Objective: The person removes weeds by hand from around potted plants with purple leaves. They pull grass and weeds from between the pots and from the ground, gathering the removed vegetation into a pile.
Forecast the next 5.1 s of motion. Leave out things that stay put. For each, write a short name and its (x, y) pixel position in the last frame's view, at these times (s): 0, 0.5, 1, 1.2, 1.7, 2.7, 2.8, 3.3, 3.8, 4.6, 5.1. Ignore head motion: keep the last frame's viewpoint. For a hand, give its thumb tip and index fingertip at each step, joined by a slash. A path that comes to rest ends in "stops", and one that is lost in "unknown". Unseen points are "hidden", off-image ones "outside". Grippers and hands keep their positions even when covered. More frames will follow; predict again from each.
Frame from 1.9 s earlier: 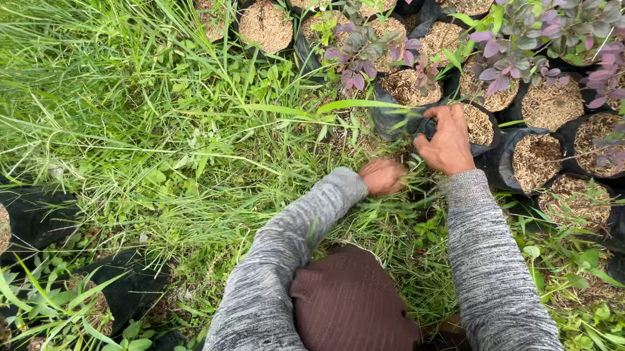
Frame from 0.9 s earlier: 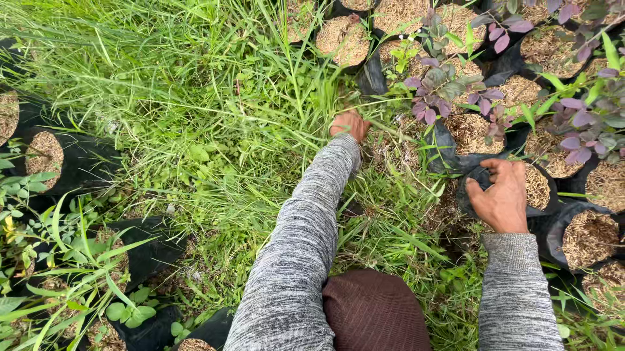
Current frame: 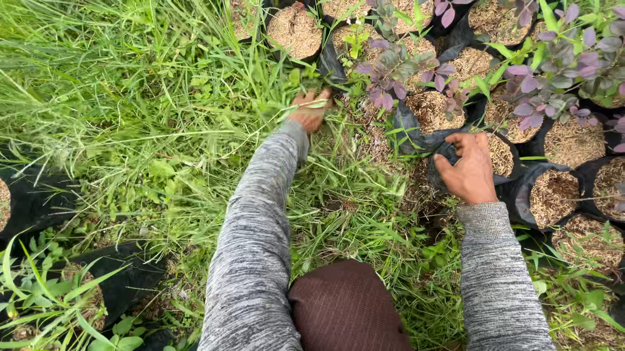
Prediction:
bunch of long green grass: (305, 99) (286, 91) (274, 113) (244, 166) (311, 115) (252, 177) (210, 188) (200, 120) (255, 91) (252, 154) (281, 119)
left hand: (316, 110)/(327, 101) (305, 95)/(294, 90) (297, 127)/(290, 135) (267, 179)/(258, 189) (336, 135)/(338, 120) (265, 208)/(258, 200) (223, 217)/(210, 216) (232, 145)/(222, 142) (284, 107)/(261, 101) (281, 162)/(272, 163) (300, 133)/(300, 123)

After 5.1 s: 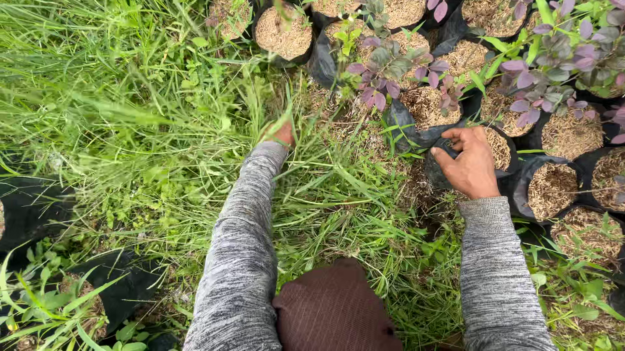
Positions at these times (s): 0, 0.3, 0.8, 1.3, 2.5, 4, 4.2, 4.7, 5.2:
bunch of long green grass: (269, 117) (271, 170) (129, 181) hidden hidden hidden hidden hidden hidden
small narrow-leaved weed sprig: (478, 80) (478, 80) (478, 80) (480, 89) (590, 123) hidden hidden hidden hidden
left hand: (288, 131)/(288, 121) (293, 186)/(289, 189) (150, 214)/(127, 219) (270, 193)/(248, 179) (469, 177)/(476, 150) (487, 92)/(493, 93) (490, 92)/(496, 90) (502, 113)/(501, 85) (514, 118)/(517, 93)
right hand: (434, 153)/(446, 139) (435, 152)/(447, 138) (438, 150)/(454, 136) (472, 103)/(473, 100) (571, 126)/(557, 118) (576, 98)/(588, 88) (580, 97)/(591, 86) outside (560, 93)/(571, 78)

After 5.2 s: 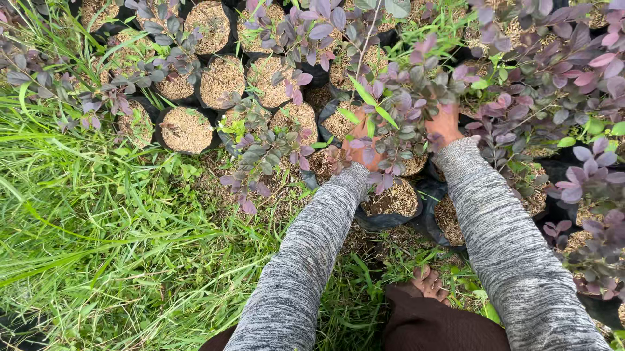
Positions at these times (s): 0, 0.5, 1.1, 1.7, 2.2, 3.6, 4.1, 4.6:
bunch of leafy green weeds: (480, 83) (474, 82) (456, 96) (417, 82) (416, 74) (494, 74) (506, 117) (538, 185)
left hand: (389, 142)/(385, 121) (392, 143)/(387, 124) (398, 119)/(402, 95) (409, 137)/(410, 120) (402, 141)/(403, 126) (394, 139)/(395, 115) (391, 157)/(398, 124) (388, 160)/(393, 138)
right hand: (422, 111)/(425, 98) (421, 106)/(420, 95) (432, 110)/(433, 101) (412, 94)/(426, 83) (421, 88)/(432, 76) (483, 74)/(473, 60) (456, 145)/(485, 44) (477, 216)/(482, 129)

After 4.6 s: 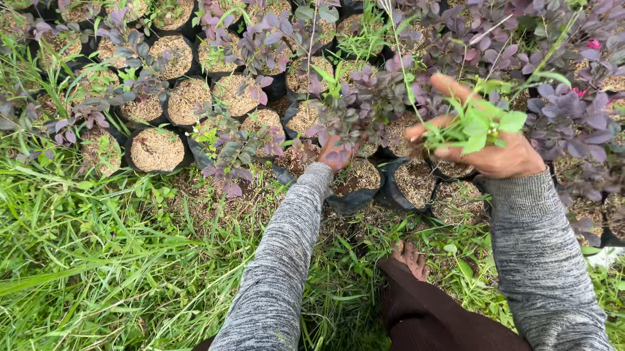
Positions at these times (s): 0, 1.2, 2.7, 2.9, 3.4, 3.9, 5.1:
feathery green weed tuft: (366, 41) (366, 41) (387, 27) (390, 37) (384, 8) (373, 11) (422, 209)
left hand: (357, 154)/(357, 133) (344, 110)/(344, 87) (370, 77)/(369, 53) (375, 74)/(368, 62) (369, 75)/(367, 69) (372, 75)/(371, 55) (337, 138)/(341, 129)
right hand: (436, 161)/(424, 92) (385, 60)/(397, 53) (377, 56)/(388, 51) (375, 66)/(386, 60) (389, 36)/(393, 31) (388, 25)/(385, 11) (436, 210)/(413, 177)

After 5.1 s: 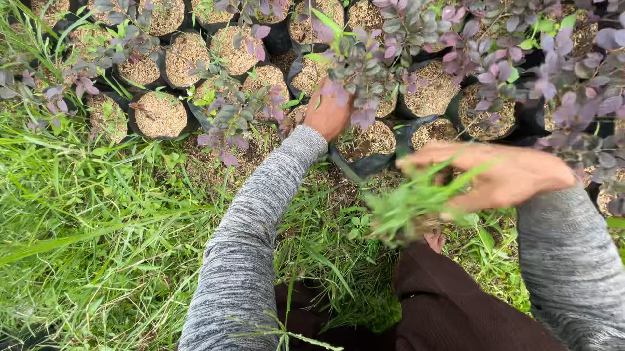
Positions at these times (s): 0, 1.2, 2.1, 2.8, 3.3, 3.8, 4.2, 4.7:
broad-leaved green weed seedling: hidden hidden hidden (472, 27) (318, 225) (264, 246) stops
handful of grass and weeds: hidden hidden hidden hidden hidden (178, 223) (178, 239) (156, 163)
left hand: (340, 111)/(344, 100) (348, 99)/(341, 96) (342, 161)/(336, 152) (347, 167)/(339, 160) (303, 197)/(294, 196) (210, 217)/(204, 226) (214, 222)/(210, 232) (183, 159)/(172, 149)
right hand: (439, 195)/(415, 157) (388, 104)/(393, 102) (396, 93)/(403, 83) (481, 54)/(470, 56) (351, 241)/(337, 226) (308, 228)/(309, 209) (294, 212)/(294, 198) (305, 207)/(307, 198)

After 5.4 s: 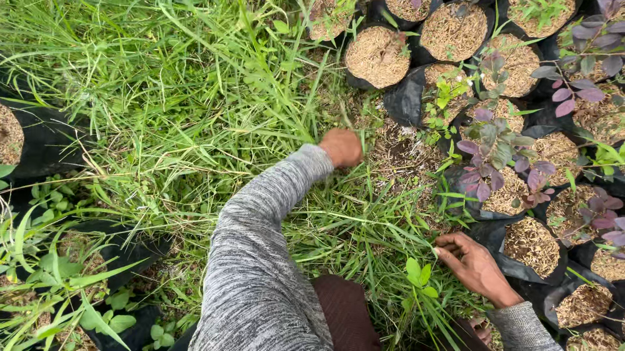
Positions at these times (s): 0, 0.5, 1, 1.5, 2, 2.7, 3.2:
handful of grass and weeds: (317, 132) (288, 88) (312, 161) (257, 101) (256, 123) (264, 135) (172, 151)
left hand: (347, 145)/(341, 149) (294, 111)/(291, 101) (345, 179)/(337, 180) (275, 112)/(266, 106) (278, 126)/(268, 142) (279, 148)/(271, 158) (184, 166)/(167, 180)
right hand: (437, 251)/(439, 242) (442, 258)/(443, 248) (446, 259)/(449, 249) (450, 264)/(452, 254) (455, 265)/(457, 254) (452, 260)/(454, 248) (450, 257)/(451, 244)

